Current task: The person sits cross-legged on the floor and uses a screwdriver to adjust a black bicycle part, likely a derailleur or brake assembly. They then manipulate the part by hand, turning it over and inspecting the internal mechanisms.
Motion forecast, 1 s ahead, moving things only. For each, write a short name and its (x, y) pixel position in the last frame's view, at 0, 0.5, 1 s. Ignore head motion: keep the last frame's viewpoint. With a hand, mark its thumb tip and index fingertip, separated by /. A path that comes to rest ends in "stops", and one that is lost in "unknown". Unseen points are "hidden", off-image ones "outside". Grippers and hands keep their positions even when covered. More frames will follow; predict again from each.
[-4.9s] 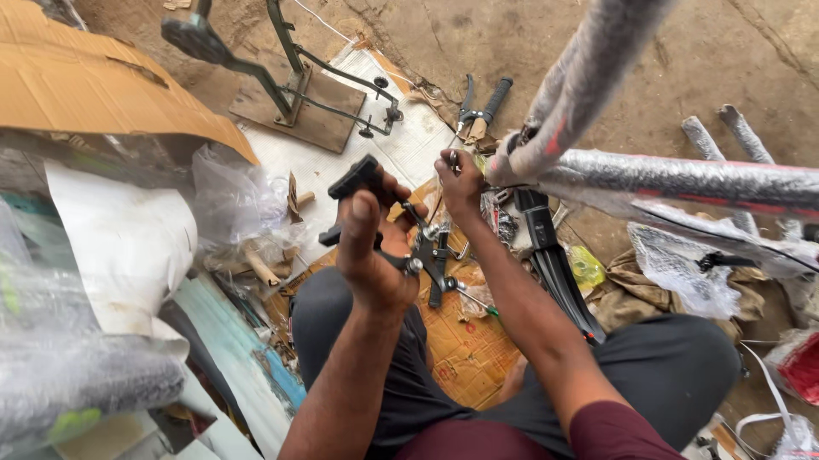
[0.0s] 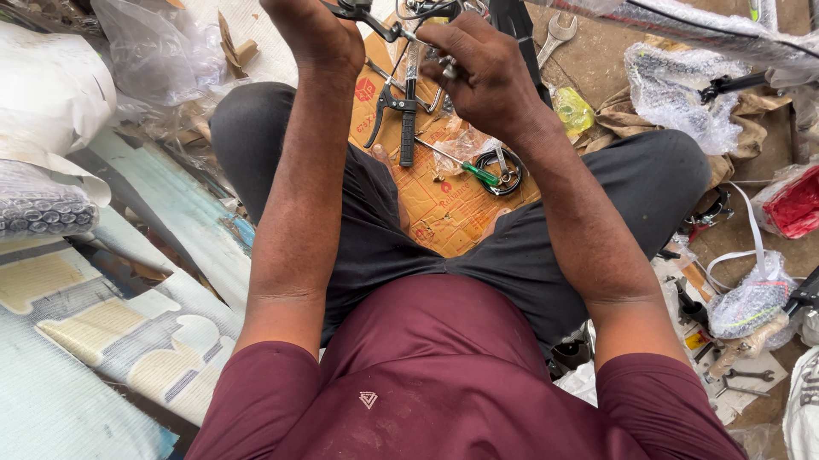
small silver wrench tool: (445, 66) (433, 51) (424, 52)
right hand: (421, 68)/(422, 36) (406, 33)/(409, 25) (395, 32)/(399, 32)

